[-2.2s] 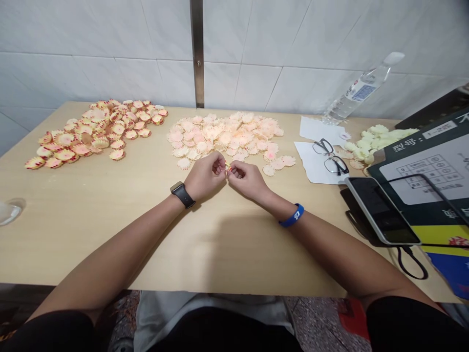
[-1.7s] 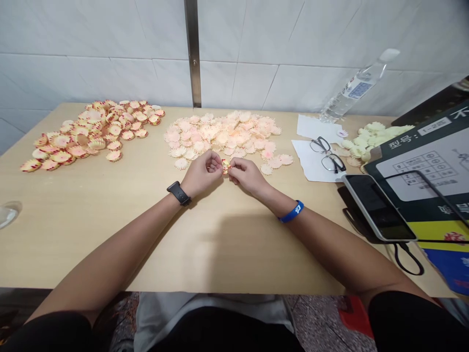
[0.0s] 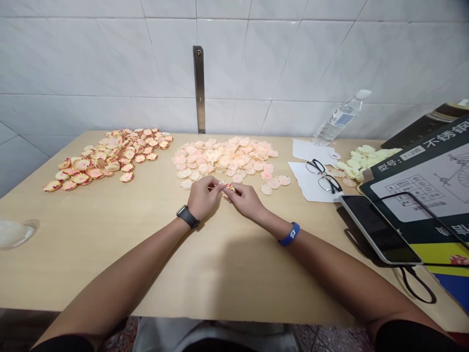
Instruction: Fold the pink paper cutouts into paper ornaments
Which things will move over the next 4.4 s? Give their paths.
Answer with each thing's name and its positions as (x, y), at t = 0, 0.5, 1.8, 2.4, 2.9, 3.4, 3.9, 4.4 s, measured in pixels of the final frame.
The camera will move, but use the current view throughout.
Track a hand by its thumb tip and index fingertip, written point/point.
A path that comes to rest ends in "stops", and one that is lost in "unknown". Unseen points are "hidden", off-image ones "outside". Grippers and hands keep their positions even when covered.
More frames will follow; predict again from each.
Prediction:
red-edged yellow paper cutout stack: (229, 188) (237, 186) (224, 192) (225, 192) (224, 192) (224, 190) (219, 189) (221, 187)
pale pink paper cutout: (221, 186) (194, 172) hidden hidden hidden hidden hidden hidden
left hand: (223, 184)/(220, 189) (204, 166)/(197, 175) (235, 193)/(227, 196) (231, 189)/(227, 188) (226, 187)/(225, 192) (232, 190)/(226, 190) (224, 184)/(223, 190) (222, 187)/(224, 184)
right hand: (223, 189)/(231, 199) (233, 181)/(235, 193) (230, 189)/(228, 192) (230, 187)/(231, 189) (229, 188)/(228, 190) (231, 187)/(229, 188) (230, 186)/(229, 189) (223, 193)/(220, 192)

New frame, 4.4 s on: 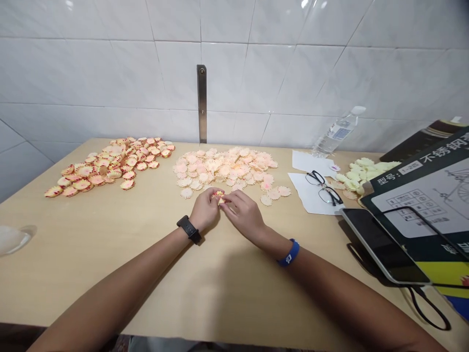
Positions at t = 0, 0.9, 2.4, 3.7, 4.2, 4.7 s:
left hand: (222, 197)/(224, 195) (227, 197)/(226, 204) (232, 205)/(230, 202) (227, 195)/(230, 197) (227, 202)/(230, 199) (219, 195)/(226, 194)
right hand: (223, 204)/(219, 203) (229, 196)/(227, 199) (226, 201)/(219, 201) (229, 203)/(221, 205) (233, 207)/(222, 208) (228, 203)/(221, 202)

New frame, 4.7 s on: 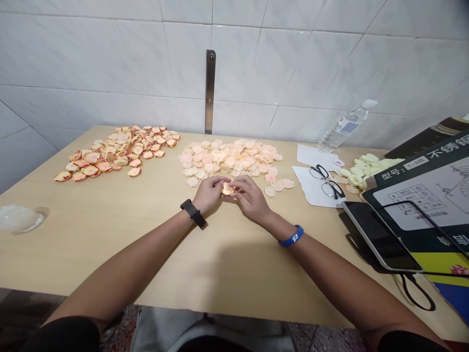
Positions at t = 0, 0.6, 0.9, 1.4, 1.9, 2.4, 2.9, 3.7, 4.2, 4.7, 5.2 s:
pale pink paper cutout: hidden hidden (234, 194) (241, 184) (243, 179) hidden hidden hidden hidden hidden hidden
left hand: (225, 184)/(231, 183) (226, 184)/(232, 188) (234, 187)/(232, 191) (229, 186)/(227, 184) (230, 186)/(228, 184) (233, 188)/(228, 191) (238, 194)/(231, 186) (227, 188)/(226, 182) (236, 193)/(230, 183) (229, 188)/(236, 187) (231, 189)/(237, 190)
right hand: (234, 191)/(227, 190) (234, 197)/(230, 202) (234, 194)/(232, 199) (241, 180)/(239, 181) (248, 179)/(240, 172) (242, 184)/(233, 184) (244, 187)/(231, 184) (236, 189)/(229, 188) (230, 190)/(227, 191) (236, 189)/(232, 194) (238, 193)/(232, 195)

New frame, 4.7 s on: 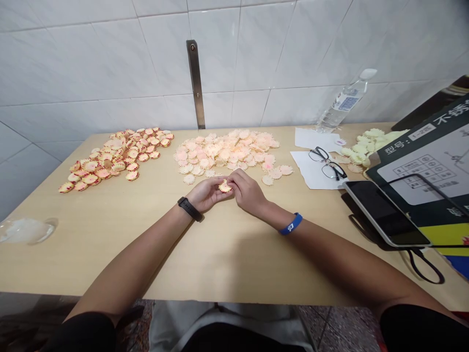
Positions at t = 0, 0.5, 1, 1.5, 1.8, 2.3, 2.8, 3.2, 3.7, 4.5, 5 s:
red-edged yellow paper cutout stack: (225, 187) (224, 188) (225, 188) (227, 189) (224, 188) (222, 183) (215, 175) (216, 176) (204, 167) (204, 168) (228, 161)
pale pink paper cutout: hidden hidden hidden hidden hidden (228, 190) (236, 175) (233, 173) hidden hidden hidden
black smartwatch: (187, 206) (187, 206) (187, 206) (187, 206) (187, 206) (187, 206) (187, 206) (187, 206) (187, 206) (191, 235) (246, 221)
left hand: (225, 181)/(231, 180) (227, 183)/(232, 183) (225, 180)/(226, 177) (231, 179)/(232, 187) (226, 181)/(227, 187) (219, 178)/(222, 180) (211, 166)/(218, 172) (218, 173)/(219, 171) (207, 166)/(205, 161) (209, 166)/(209, 159) (233, 159)/(232, 152)
right hand: (232, 182)/(228, 187) (233, 186)/(227, 189) (225, 187)/(225, 187) (231, 182)/(228, 190) (229, 188)/(225, 195) (232, 194)/(225, 197) (240, 172)/(237, 172) (246, 173)/(233, 166) (222, 193)/(217, 188) (219, 255)/(223, 273) (253, 228)/(249, 213)

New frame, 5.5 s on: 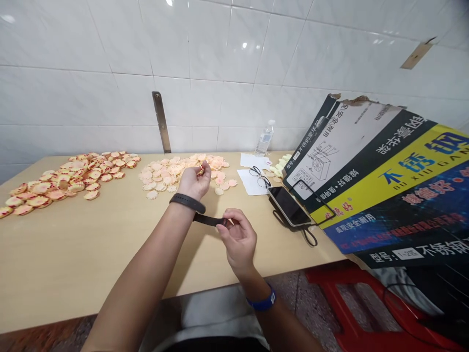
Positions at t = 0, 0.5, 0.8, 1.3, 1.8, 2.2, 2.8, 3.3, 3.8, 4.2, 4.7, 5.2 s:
red-edged yellow paper cutout stack: (200, 171) (238, 234) (197, 217) (181, 194) (174, 197) (175, 200) (175, 200) (173, 198) (175, 201) (171, 199) (173, 193) (174, 198)
black smartwatch: (188, 203) (237, 218) (251, 193) (254, 181) stops
smartphone: (289, 205) (289, 205) (289, 205) (289, 205) (285, 201) (289, 193) (289, 195) (283, 199) (280, 203) stops
left hand: (203, 169)/(202, 165) (248, 232)/(247, 230) (206, 214)/(206, 212) (187, 194)/(187, 191) (180, 196)/(180, 194) (180, 197)/(179, 196) (181, 198)/(180, 197) (179, 196)/(177, 195) (182, 195)/(180, 199) (177, 193)/(176, 194) (176, 192)/(174, 192) (174, 192)/(173, 201)
right hand: (217, 221)/(223, 216) (253, 187)/(257, 187) (270, 162)/(275, 165) (256, 172)/(260, 173) (282, 211)/(298, 204) (287, 207)/(302, 191) (287, 207)/(301, 191) (283, 209)/(297, 196) (242, 200)/(242, 189) (176, 193)/(178, 197) (175, 197)/(178, 198) (175, 197)/(178, 201)

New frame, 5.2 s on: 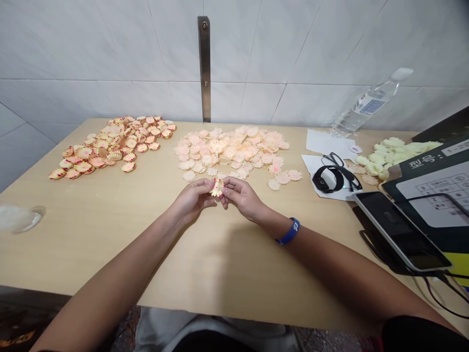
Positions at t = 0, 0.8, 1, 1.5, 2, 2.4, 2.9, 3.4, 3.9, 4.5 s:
right hand: (219, 188)/(220, 190) (217, 189)/(222, 209) (217, 190)/(223, 209) (216, 195)/(220, 208) (218, 192)/(218, 203) (220, 190)/(220, 197) (220, 189)/(223, 199) (222, 182)/(224, 194) stops

